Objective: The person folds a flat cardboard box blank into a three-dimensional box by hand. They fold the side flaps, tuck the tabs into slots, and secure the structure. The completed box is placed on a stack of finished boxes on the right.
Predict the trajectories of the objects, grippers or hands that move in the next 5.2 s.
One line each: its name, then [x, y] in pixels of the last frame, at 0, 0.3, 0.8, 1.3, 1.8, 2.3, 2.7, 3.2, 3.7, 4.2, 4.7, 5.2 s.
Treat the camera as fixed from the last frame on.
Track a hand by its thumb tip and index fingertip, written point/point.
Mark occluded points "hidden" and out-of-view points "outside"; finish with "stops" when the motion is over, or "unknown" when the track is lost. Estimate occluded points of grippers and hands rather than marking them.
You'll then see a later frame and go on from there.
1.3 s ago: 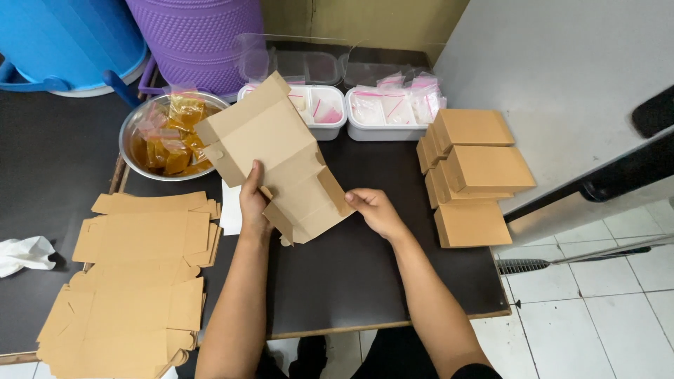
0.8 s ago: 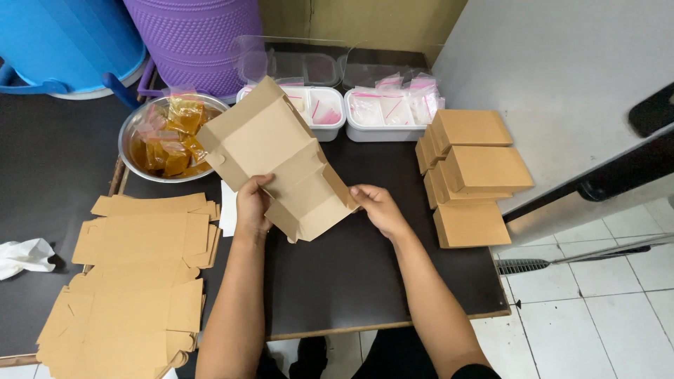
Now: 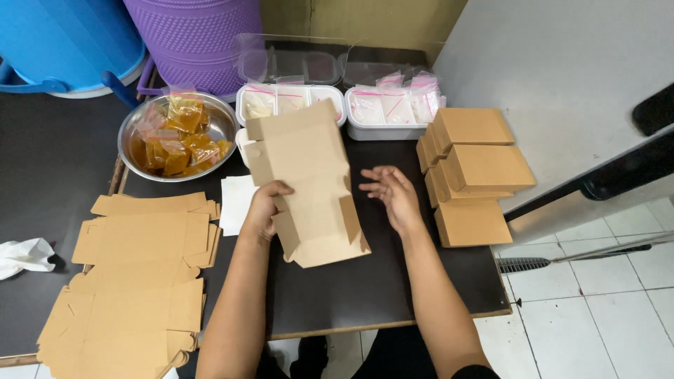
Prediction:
brown cardboard box blank: [307, 184] [334, 201] [334, 209] [332, 216] [319, 227] [332, 222] [324, 217] [322, 213] [318, 212] [316, 211] [314, 212] [307, 212]
left hand: [289, 189]/[293, 184] [321, 197]/[315, 182] [300, 175]/[302, 154] [306, 180]/[295, 150] [284, 175]/[287, 158] [329, 190]/[321, 167] [338, 187]/[336, 182] [344, 189]/[345, 191] [345, 188]/[346, 185] [343, 191]/[345, 189] [346, 195]/[346, 191] [338, 201]/[342, 179]
right hand: [384, 169]/[375, 171] [369, 179]/[378, 160] [368, 184]/[376, 178] [361, 188]/[372, 184] [363, 196]/[365, 190] [358, 184]/[362, 178] [346, 190]/[348, 182] [354, 186]/[353, 181] [347, 191]/[349, 181] [349, 192]/[349, 184] [344, 198]/[346, 187] [346, 205]/[355, 188]

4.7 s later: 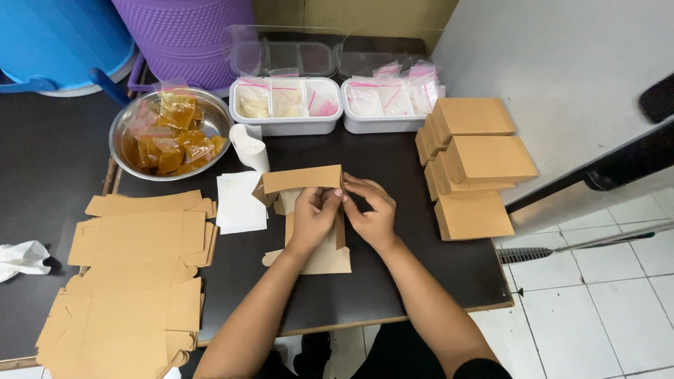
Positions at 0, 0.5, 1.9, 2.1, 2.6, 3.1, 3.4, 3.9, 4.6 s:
brown cardboard box blank: [311, 208] [303, 208] [300, 194] [312, 179] [310, 175] [306, 173] [305, 175] [297, 175] [295, 178]
left hand: [342, 190]/[343, 186] [335, 196]/[339, 174] [356, 209]/[357, 210] [364, 207]/[363, 211] [336, 196]/[336, 170] [338, 192]/[335, 170] [344, 193]/[341, 169] [341, 187]/[339, 180] [345, 192]/[342, 180]
right hand: [341, 193]/[342, 183] [342, 201]/[352, 183] [353, 222]/[368, 172] [359, 205]/[369, 186] [337, 199]/[350, 177] [338, 212]/[347, 168] [349, 193]/[350, 183] [351, 188]/[350, 185] [354, 185]/[352, 182]

